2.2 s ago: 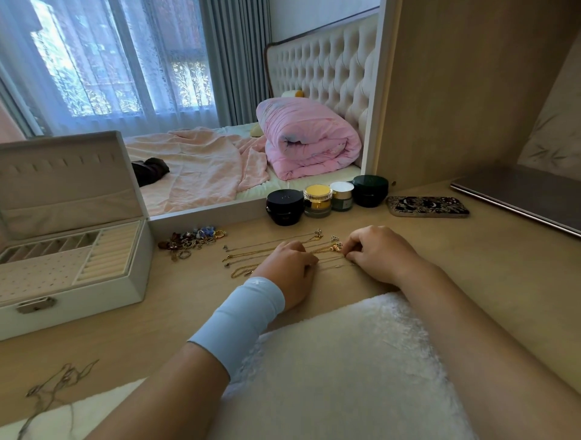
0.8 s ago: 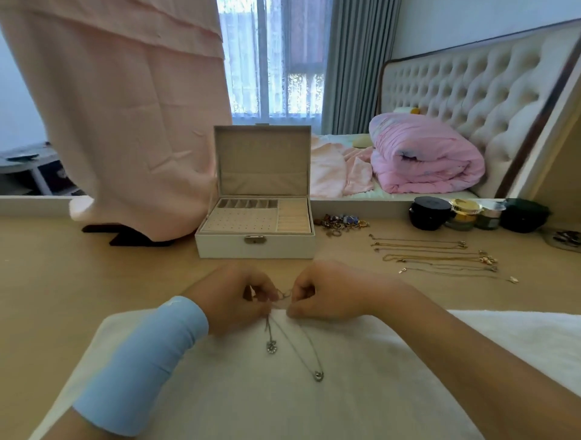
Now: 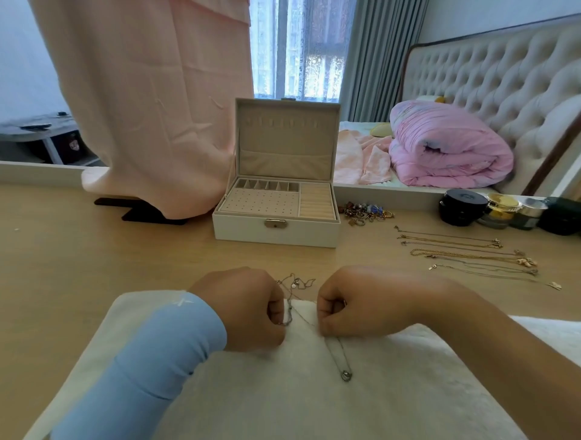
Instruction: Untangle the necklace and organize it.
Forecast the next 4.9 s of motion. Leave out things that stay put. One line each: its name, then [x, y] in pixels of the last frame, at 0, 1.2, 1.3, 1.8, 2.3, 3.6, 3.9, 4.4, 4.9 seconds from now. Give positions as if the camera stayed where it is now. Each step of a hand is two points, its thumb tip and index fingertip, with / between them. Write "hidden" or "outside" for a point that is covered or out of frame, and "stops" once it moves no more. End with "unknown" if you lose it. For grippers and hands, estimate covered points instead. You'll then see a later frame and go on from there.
thin necklace with round pendant: [334, 349] [344, 356] [345, 358] [327, 328] [331, 331] [328, 339] [329, 340] [328, 343] [334, 334]
silver necklace with flower pendant: [290, 299] [286, 329] [290, 327] [290, 292] [306, 298] [342, 319] [373, 333] [393, 345] [439, 337]
left hand: [285, 323]/[277, 325] [290, 340]/[294, 338] [287, 336]/[289, 340] [286, 288]/[288, 293] [307, 287]/[320, 287] [308, 335]/[319, 297] [317, 313]/[322, 304] [312, 289]/[311, 293] [309, 254]/[311, 263]
right hand: [319, 324]/[326, 331] [303, 332]/[303, 331] [310, 326]/[315, 329] [311, 268]/[310, 285] [327, 245]/[348, 269] [389, 341]/[354, 249] [412, 361]/[380, 292] [336, 314]/[334, 312] [349, 267]/[349, 274]

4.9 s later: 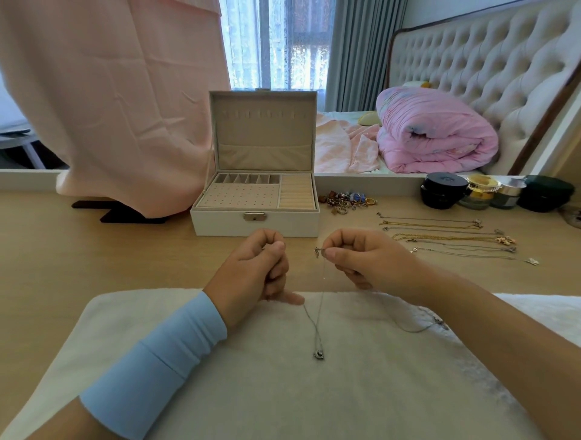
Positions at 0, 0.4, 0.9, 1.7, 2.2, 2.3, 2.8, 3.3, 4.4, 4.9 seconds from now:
thin necklace with round pendant: [315, 322] [307, 319] [285, 312] [314, 337] [320, 299] [312, 295] [295, 287] [344, 243] [389, 252] [376, 233]
silver necklace with flower pendant: [413, 318] [407, 314] [399, 310] [388, 311] [391, 314] [400, 315] [387, 314] stops
left hand: [284, 244]/[285, 252] [275, 239]/[277, 249] [247, 227]/[253, 233] [330, 295]/[325, 303] [313, 258]/[300, 264] [302, 258]/[292, 261] [323, 241]/[321, 254] [315, 240]/[325, 244] [390, 199]/[409, 220] [369, 208]/[378, 213]
right hand: [326, 255]/[326, 261] [328, 256]/[323, 267] [334, 270]/[328, 284] [348, 282]/[352, 296] [355, 291]/[363, 304] [362, 281]/[369, 299] [329, 269]/[311, 257] [373, 211]/[375, 229] [412, 203]/[385, 173] [426, 203]/[417, 184]

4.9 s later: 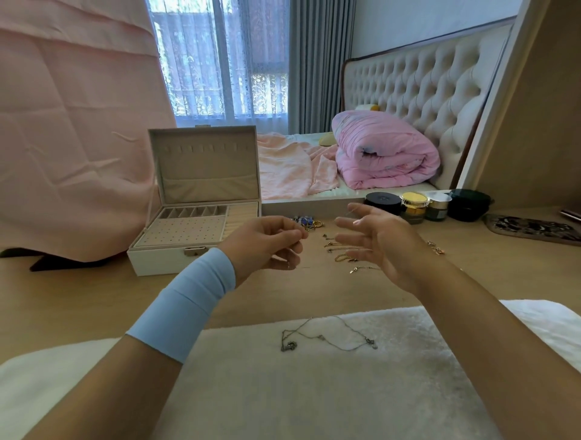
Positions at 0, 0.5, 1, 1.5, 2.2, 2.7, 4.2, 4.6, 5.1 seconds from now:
thin necklace with round pendant: [307, 259] [317, 267] [361, 241] [412, 283] [410, 278] [399, 280] stops
silver necklace with flower pendant: [324, 337] [324, 337] [324, 337] [324, 337] [324, 337] [324, 337] [311, 282] [316, 283] [332, 274]
left hand: [299, 235]/[307, 240] [336, 221]/[337, 227] [312, 231]/[329, 226] [357, 273]/[371, 278] [384, 303]/[370, 272] [358, 281]/[369, 270] [315, 203]/[317, 210] [320, 212]/[326, 218] [302, 167]/[303, 188]
right hand: [354, 225]/[346, 207] [315, 251]/[307, 218] [382, 249]/[369, 246] [451, 274]/[444, 276] [432, 295]/[442, 268] [413, 279]/[407, 248] [360, 191]/[315, 197] [340, 217]/[322, 214] [339, 264]/[331, 274]

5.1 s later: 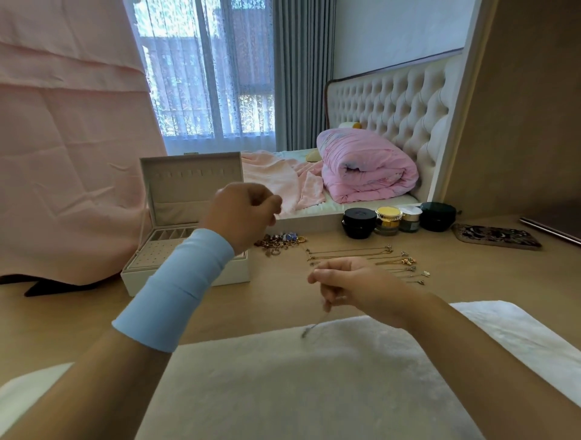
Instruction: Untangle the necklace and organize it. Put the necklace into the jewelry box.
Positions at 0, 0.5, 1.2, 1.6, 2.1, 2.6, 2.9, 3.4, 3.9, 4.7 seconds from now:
cream jewelry box: [186, 225] [186, 225] [186, 225] [186, 225] [186, 225] [193, 224] [193, 232] [204, 254] [211, 253] [211, 253]
silver necklace with flower pendant: [313, 286] [343, 291] [351, 296] [372, 291] [412, 287] [412, 287] [412, 287] [412, 287] [385, 294] [345, 290]
left hand: [278, 193]/[280, 211] [295, 277]/[292, 293] [324, 312]/[320, 288] [356, 311]/[347, 282] [275, 273]/[275, 245] [189, 274]/[188, 252] [200, 275]/[198, 268] [236, 287]/[227, 290] [319, 278]/[323, 280] [341, 284]/[342, 281]
right hand: [315, 276]/[308, 286] [393, 286]/[384, 291] [389, 309]/[391, 279] [408, 299]/[416, 278] [301, 274]/[301, 247] [217, 279]/[212, 253] [228, 277]/[218, 256] [250, 302]/[242, 299] [334, 289]/[329, 287] [336, 272]/[333, 277]

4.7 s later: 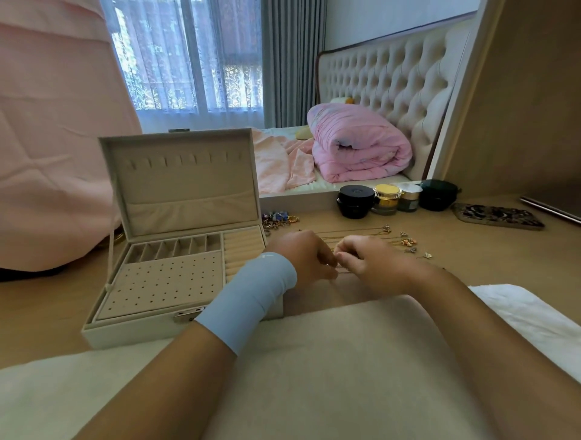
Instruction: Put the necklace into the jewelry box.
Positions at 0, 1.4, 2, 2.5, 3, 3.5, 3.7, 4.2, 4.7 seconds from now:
silver necklace with flower pendant: [338, 272] [247, 207] [249, 206] [247, 204] [246, 202] [244, 201] [244, 196] [233, 170] [238, 175]
left hand: [338, 267]/[339, 264] [218, 156]/[212, 167] [219, 169]/[214, 185] [238, 197]/[242, 205] [248, 189]/[255, 192] [233, 185]/[239, 188] [221, 185]/[227, 185] [225, 201]/[224, 202] [226, 199]/[226, 196]
right hand: [333, 254]/[329, 259] [240, 149]/[243, 156] [246, 158]/[245, 160] [232, 185]/[232, 196] [236, 167]/[237, 178] [236, 209]/[245, 218] [238, 184]/[242, 196] [228, 141]/[223, 136] [241, 193]/[227, 188]

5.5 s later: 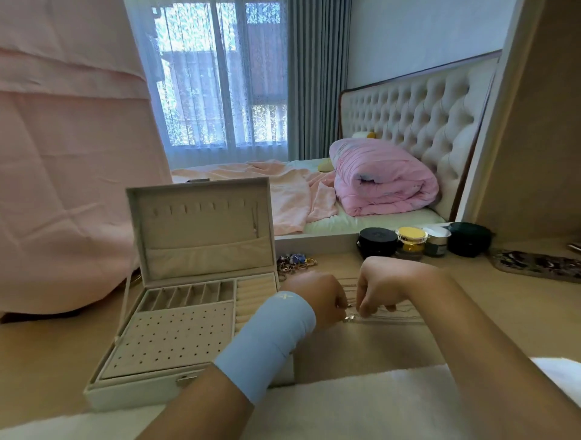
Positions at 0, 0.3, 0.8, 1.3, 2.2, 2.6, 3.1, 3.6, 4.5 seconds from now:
thin necklace with round pendant: [390, 322] [412, 326] [399, 331] [349, 309] [200, 242] [196, 237] [201, 214] [199, 211] [210, 210]
left hand: [346, 308]/[349, 306] [347, 320]/[352, 319] [342, 300]/[340, 305] [314, 269]/[318, 279] [227, 207]/[232, 214] [222, 216]/[223, 227] [214, 209]/[221, 222] [235, 227]/[237, 242] [253, 226]/[257, 233]
right hand: [363, 313]/[361, 312] [371, 323]/[369, 317] [348, 323]/[344, 320] [323, 270]/[321, 283] [249, 202]/[240, 215] [245, 202]/[244, 205] [248, 191]/[245, 192] [244, 218]/[242, 232] [257, 234]/[257, 243]

